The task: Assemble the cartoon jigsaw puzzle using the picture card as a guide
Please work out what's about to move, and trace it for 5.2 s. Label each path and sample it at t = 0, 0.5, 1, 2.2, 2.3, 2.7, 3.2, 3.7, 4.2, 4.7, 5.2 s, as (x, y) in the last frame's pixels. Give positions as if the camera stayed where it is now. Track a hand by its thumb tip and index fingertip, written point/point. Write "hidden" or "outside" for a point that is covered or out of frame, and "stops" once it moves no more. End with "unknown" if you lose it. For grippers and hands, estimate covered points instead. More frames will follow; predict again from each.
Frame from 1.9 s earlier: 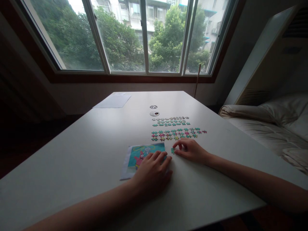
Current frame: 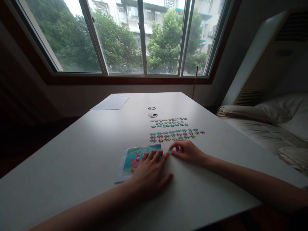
green puzzle piece: (178, 123) (178, 123) (178, 123) (179, 152) (179, 152) (177, 152) (174, 152) stops
right hand: (173, 152)/(170, 151) (174, 151)/(171, 148) (181, 121)/(178, 122) (180, 147)/(180, 148) (182, 146)/(178, 147) (179, 154)/(177, 151) (175, 154)/(174, 150) stops

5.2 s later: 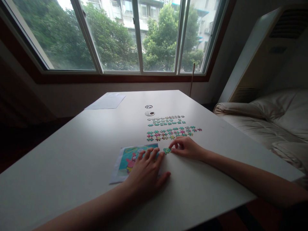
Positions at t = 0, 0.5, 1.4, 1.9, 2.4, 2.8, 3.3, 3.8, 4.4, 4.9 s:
teal puzzle piece: (167, 121) (167, 121) (167, 121) (167, 121) (166, 120) (166, 120) (171, 145) (176, 147) stops
right hand: (173, 151)/(170, 149) (173, 149)/(171, 149) (173, 124)/(172, 125) (169, 119)/(167, 119) (166, 122)/(166, 120) (166, 121)/(166, 119) (172, 146)/(173, 145) (179, 148)/(175, 145) (178, 151)/(176, 146) (176, 147)/(176, 145)

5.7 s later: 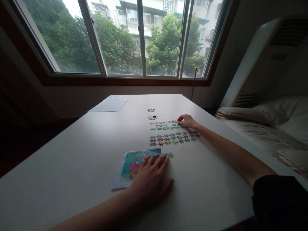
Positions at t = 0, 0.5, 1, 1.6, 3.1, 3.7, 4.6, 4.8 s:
green puzzle piece: (157, 126) (157, 126) (157, 126) (162, 132) (178, 155) (176, 155) stops
right hand: (178, 123)/(178, 122) (159, 125)/(159, 125) (156, 128)/(158, 126) (161, 133)/(160, 131) (181, 156)/(179, 153) stops

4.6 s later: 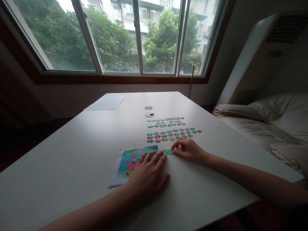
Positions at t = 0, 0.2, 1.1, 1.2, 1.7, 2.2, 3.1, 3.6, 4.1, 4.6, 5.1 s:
green puzzle piece: (163, 123) (163, 123) (163, 123) (163, 123) (163, 123) (162, 122) (179, 148) (180, 149) (175, 151) stops
right hand: (175, 151)/(173, 150) (174, 152)/(173, 151) (176, 144)/(176, 144) (178, 138)/(177, 138) (169, 122)/(167, 123) (162, 124)/(162, 123) (180, 148)/(181, 147) (183, 153)/(179, 149) (176, 154)/(175, 149) (176, 152)/(174, 150) (175, 152)/(173, 150)

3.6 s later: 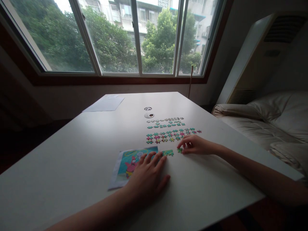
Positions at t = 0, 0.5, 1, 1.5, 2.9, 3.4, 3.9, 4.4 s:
green and lilac puzzle piece: (179, 122) (179, 122) (179, 122) (179, 122) (179, 122) (179, 122) (183, 124) (179, 129)
right hand: (183, 153)/(179, 149) (176, 155)/(175, 149) (176, 153)/(174, 151) (175, 153)/(174, 151) (180, 150)/(178, 149) (184, 122)/(183, 122) (183, 125)/(181, 123) (179, 129)/(176, 126)

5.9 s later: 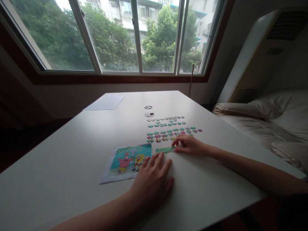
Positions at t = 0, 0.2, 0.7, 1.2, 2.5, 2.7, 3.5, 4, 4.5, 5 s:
teal puzzle piece: (158, 123) (158, 123) (158, 123) (158, 123) (166, 130) (177, 139) (180, 148) (177, 149) stops
right hand: (175, 151)/(173, 147) (175, 152)/(173, 147) (174, 151)/(172, 149) (172, 132)/(171, 132) (168, 131)/(166, 131) (177, 140)/(176, 140) (181, 152)/(180, 148) (177, 152)/(177, 147) (176, 149)/(176, 148) (179, 151)/(177, 148)

